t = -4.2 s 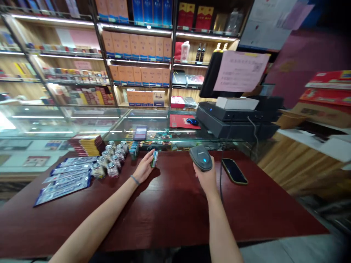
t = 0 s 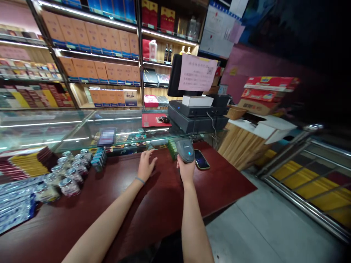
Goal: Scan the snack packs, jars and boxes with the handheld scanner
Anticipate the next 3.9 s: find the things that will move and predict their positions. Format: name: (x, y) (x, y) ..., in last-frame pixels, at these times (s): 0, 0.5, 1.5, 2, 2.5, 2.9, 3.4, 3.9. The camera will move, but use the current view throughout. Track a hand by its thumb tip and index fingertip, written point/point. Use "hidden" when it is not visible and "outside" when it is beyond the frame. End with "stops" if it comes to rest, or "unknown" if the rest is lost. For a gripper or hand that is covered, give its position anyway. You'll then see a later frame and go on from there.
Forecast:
gray handheld barcode scanner: (177, 162) (199, 153) (171, 155) (132, 191) (133, 189) (140, 178) (145, 174) (149, 173)
green gum pack: (174, 154) (175, 151) (116, 168) (108, 172) (107, 172) (107, 166) (116, 158) (116, 153)
left hand: (155, 158)/(154, 150) (176, 158)/(177, 149) (114, 163)/(115, 158) (106, 166)/(109, 161) (106, 167)/(108, 162) (110, 167)/(106, 160) (120, 158)/(114, 156) (120, 153)/(116, 152)

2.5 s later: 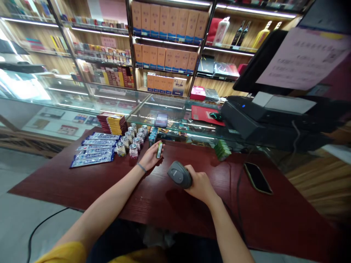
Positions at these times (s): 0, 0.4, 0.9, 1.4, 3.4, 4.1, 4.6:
gray handheld barcode scanner: (180, 175) (189, 168) (195, 166) (199, 167) (259, 165) (267, 169) (230, 159)
green gum pack: (160, 150) (160, 145) (166, 140) (166, 136) stops
green gum pack: (225, 154) (225, 154) (225, 154) (225, 154) (226, 154) (226, 154) (173, 147)
left hand: (160, 145)/(161, 142) (163, 147)/(160, 140) (169, 141)/(165, 138) (169, 137)/(166, 135) (224, 163)/(225, 150) (223, 158)/(224, 152) (173, 144)/(171, 139)
right hand: (184, 183)/(183, 172) (190, 176)/(191, 167) (194, 173)/(198, 166) (198, 173)/(201, 165) (247, 164)/(248, 167) (253, 166)/(257, 170) (221, 164)/(229, 159)

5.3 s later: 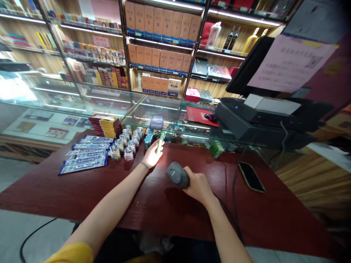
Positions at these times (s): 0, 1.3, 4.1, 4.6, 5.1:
gray handheld barcode scanner: (178, 175) (194, 167) (276, 178) (246, 169) (219, 161)
green gum pack: (218, 151) (218, 151) (218, 152) (199, 147) (163, 145)
left hand: (159, 144)/(160, 140) (166, 141)/(161, 139) (218, 156)/(220, 148) (200, 146)/(195, 140) (163, 144)/(162, 139)
right hand: (183, 183)/(183, 175) (194, 173)/(197, 164) (261, 173)/(270, 175) unknown

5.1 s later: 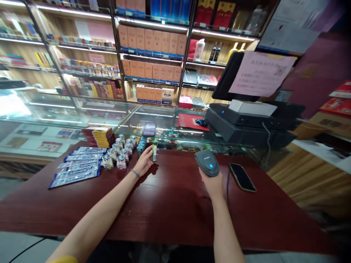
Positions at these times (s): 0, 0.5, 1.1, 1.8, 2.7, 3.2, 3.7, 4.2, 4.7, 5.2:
gray handheld barcode scanner: (207, 163) (174, 177) (176, 175) (184, 169) (186, 170) (186, 170) (203, 164) (246, 168) (261, 174) (253, 171)
left hand: (154, 150)/(154, 145) (151, 150)/(152, 146) (150, 150)/(152, 146) (158, 151)/(154, 147) (157, 148)/(152, 145) (159, 148)/(151, 140) (162, 145)/(155, 137) (203, 155)/(202, 146) (209, 156)/(210, 148) (204, 155)/(202, 150)
right hand: (197, 168)/(200, 164) (178, 184)/(176, 169) (178, 183)/(178, 173) (183, 177)/(186, 168) (186, 178)/(188, 171) (186, 178)/(188, 170) (197, 169)/(203, 162) (234, 166)/(236, 172) (248, 169)/(244, 178) (240, 167)/(241, 176)

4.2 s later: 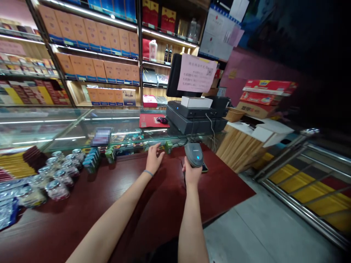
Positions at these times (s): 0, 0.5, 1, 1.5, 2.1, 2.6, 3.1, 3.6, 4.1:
gray handheld barcode scanner: (194, 155) (204, 157) (199, 156) (176, 156) (135, 183) (136, 181) (138, 179) (142, 176) (145, 174)
green gum pack: (167, 148) (169, 147) (164, 149) (124, 162) (111, 164) (108, 163) (106, 164) (110, 158) (109, 158)
left hand: (163, 152)/(161, 144) (170, 152)/(170, 144) (165, 151)/(162, 147) (122, 158)/(123, 153) (107, 159)/(109, 155) (107, 159)/(105, 157) (113, 163)/(105, 161) (115, 161)/(107, 159) (114, 159)/(107, 158)
right hand: (185, 156)/(188, 161) (195, 156)/(195, 164) (189, 156)/(192, 163) (169, 161)/(177, 155) (141, 188)/(138, 175) unknown

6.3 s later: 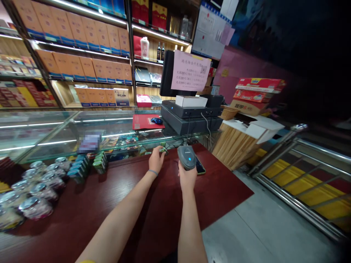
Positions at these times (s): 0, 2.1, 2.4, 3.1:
gray handheld barcode scanner: (186, 157) (132, 188) (134, 186) (136, 185)
green gum pack: (163, 150) (83, 179) (87, 179) (92, 173)
left hand: (164, 152)/(163, 148) (98, 176)/(92, 168) (101, 175)/(92, 173) (104, 171)/(95, 169)
right hand: (180, 161)/(184, 158) (136, 194)/(134, 183) (139, 191)/(137, 180) (142, 190)/(139, 179)

